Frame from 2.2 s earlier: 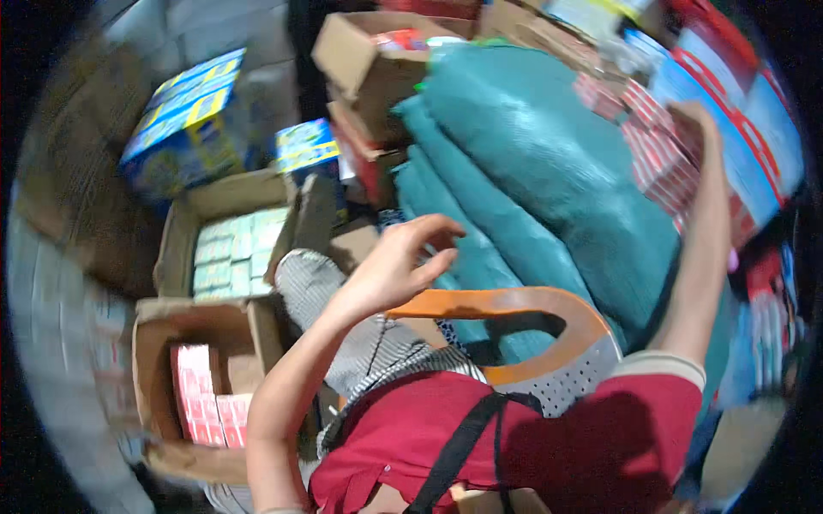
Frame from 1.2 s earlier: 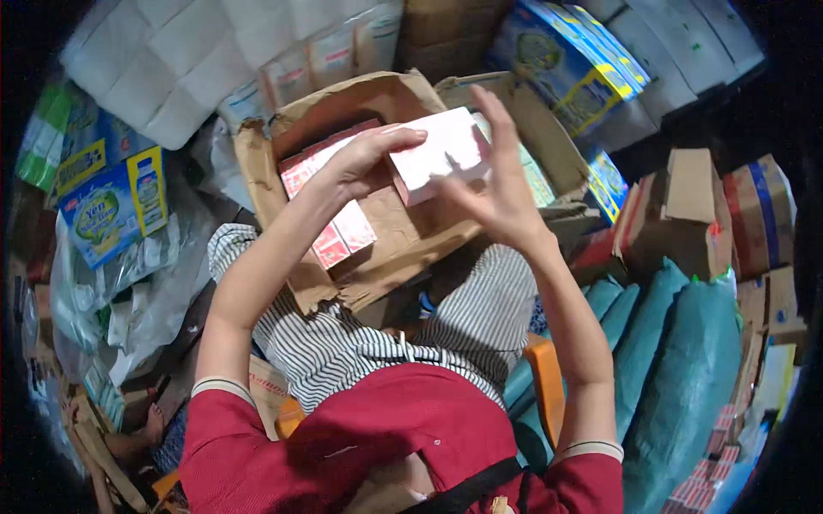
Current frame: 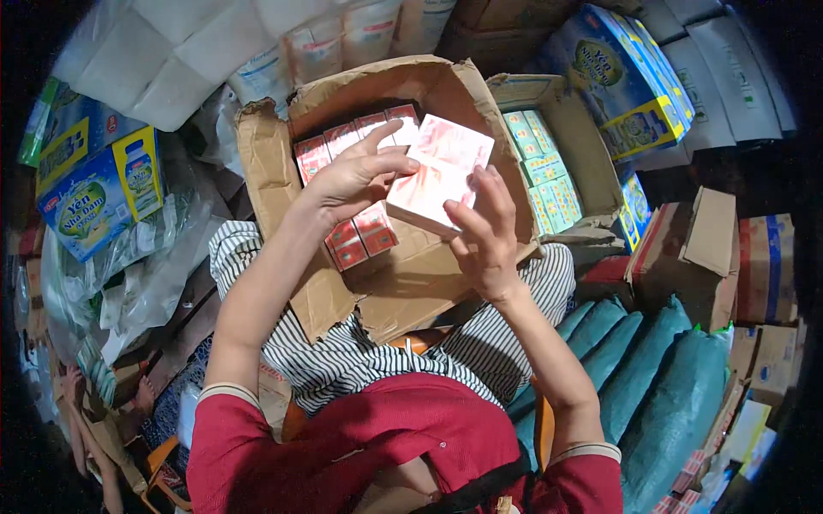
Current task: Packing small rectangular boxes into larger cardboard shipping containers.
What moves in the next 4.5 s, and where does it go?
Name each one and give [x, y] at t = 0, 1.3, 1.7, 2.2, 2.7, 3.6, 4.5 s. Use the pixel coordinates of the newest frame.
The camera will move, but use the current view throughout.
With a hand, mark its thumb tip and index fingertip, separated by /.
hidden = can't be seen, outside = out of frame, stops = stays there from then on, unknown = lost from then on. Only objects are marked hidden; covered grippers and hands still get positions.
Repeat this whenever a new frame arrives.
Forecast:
red and white wrapped pack of small boxes: [440, 173] [403, 196] [397, 198] [403, 195] [407, 205] stops
red and white wrapped pack of small boxes: [682, 512] [682, 512] [682, 512] [682, 512] [682, 512] [680, 510] [751, 344]
left hand: [413, 166]/[403, 128] [391, 119]/[390, 100] [396, 123]/[396, 105] [402, 137]/[408, 114] [576, 259]/[602, 245] [642, 431]/[656, 427] [640, 330]/[649, 303]
right hand: [462, 228]/[451, 202] [395, 217]/[421, 181] [392, 216]/[408, 180] [413, 218]/[417, 188] [560, 291]/[561, 263] [695, 491]/[697, 495] [753, 334]/[747, 325]

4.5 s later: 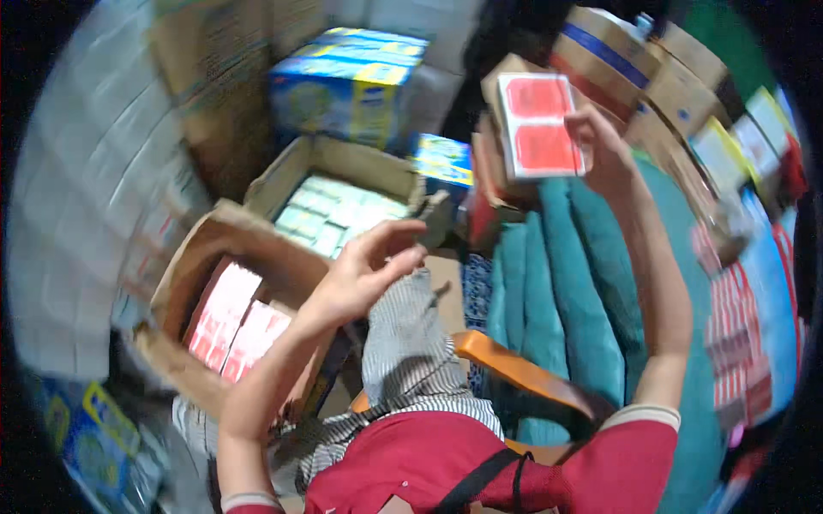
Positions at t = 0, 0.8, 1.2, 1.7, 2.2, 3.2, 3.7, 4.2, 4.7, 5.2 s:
red and white wrapped pack of small boxes: [540, 125] [211, 283] [189, 291] [200, 277] [218, 284] [291, 293] [301, 300] [282, 292] stops
left hand: [418, 256]/[420, 227] [194, 268]/[216, 260] [187, 273]/[190, 275] [168, 276]/[195, 269] [202, 273]/[211, 270] [212, 280]/[217, 272] [235, 285]/[239, 276] [253, 296]/[254, 291] [415, 267]/[427, 253] [488, 301]/[497, 290]
right hand: [573, 113]/[558, 118] [241, 252]/[227, 267] [216, 316]/[200, 253] [225, 280]/[226, 248] [238, 282]/[235, 255] [289, 307]/[296, 289] [288, 307]/[289, 289] [294, 259]/[289, 234] [523, 161]/[525, 134] [696, 246]/[712, 248]

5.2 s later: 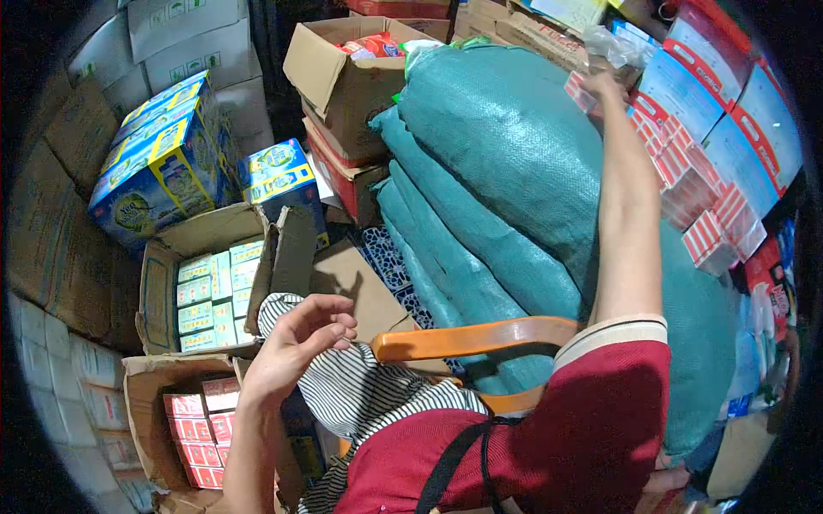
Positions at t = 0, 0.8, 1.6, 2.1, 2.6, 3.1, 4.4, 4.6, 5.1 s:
red and white wrapped pack of small boxes: [585, 93] [226, 121] [160, 441] [167, 448] [185, 445] [263, 413] [276, 415] [279, 412] [271, 402]
left hand: [341, 330]/[350, 305] [216, 337]/[240, 319] [184, 472]/[148, 440] [194, 485]/[147, 441] [203, 467]/[172, 439] [205, 447]/[182, 433] [211, 444]/[191, 428] [215, 444]/[194, 428] [218, 440]/[195, 424]
right hand: [583, 86]/[602, 79] [280, 127]/[267, 49] [189, 434]/[134, 402] [184, 425]/[165, 436] [207, 428]/[161, 422] [273, 398]/[246, 403] [277, 420]/[268, 397] [281, 427]/[262, 387] [269, 416]/[255, 377]

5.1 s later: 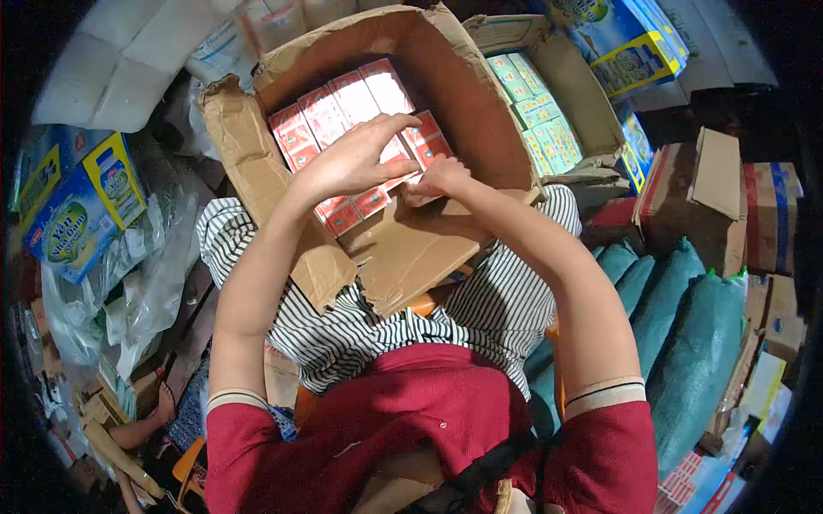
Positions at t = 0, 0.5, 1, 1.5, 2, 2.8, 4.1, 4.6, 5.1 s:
red and white wrapped pack of small boxes: hidden hidden hidden outside outside outside hidden [486, 123] [426, 129]
left hand: [413, 166]/[412, 121] [410, 167]/[410, 127] [403, 126]/[410, 110] [576, 214]/[588, 188] [635, 304]/[642, 285] [644, 364]/[658, 346] [699, 325]/[692, 313] [461, 106]/[491, 119] [396, 93]/[428, 110]
right hand: [408, 194]/[442, 163] [405, 179]/[427, 165] [639, 400]/[633, 352] [664, 489]/[708, 440] [762, 326]/[774, 323] outside unknown

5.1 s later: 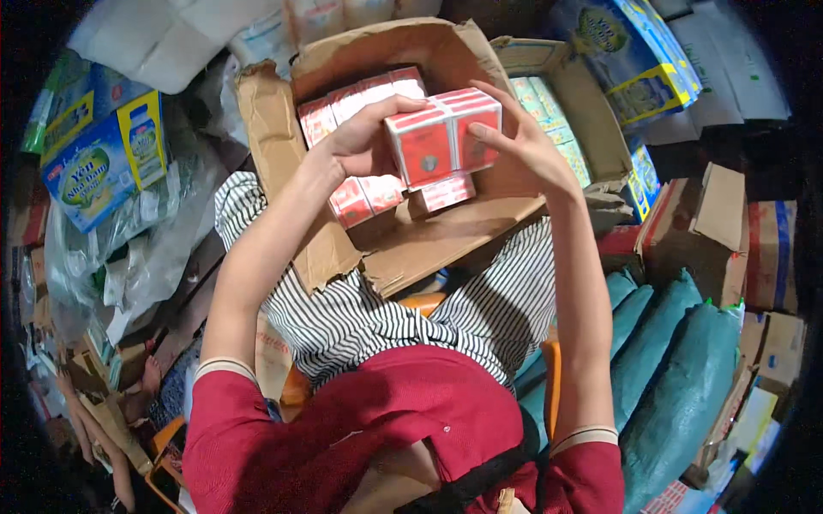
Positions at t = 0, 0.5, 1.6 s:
red and white wrapped pack of small boxes: [444, 136] [431, 163] [393, 237]
left hand: [419, 96]/[447, 116] [420, 134]/[422, 134] [423, 144]/[421, 122]
right hand: [479, 126]/[477, 84] [454, 176]/[429, 136] [408, 231]/[392, 215]

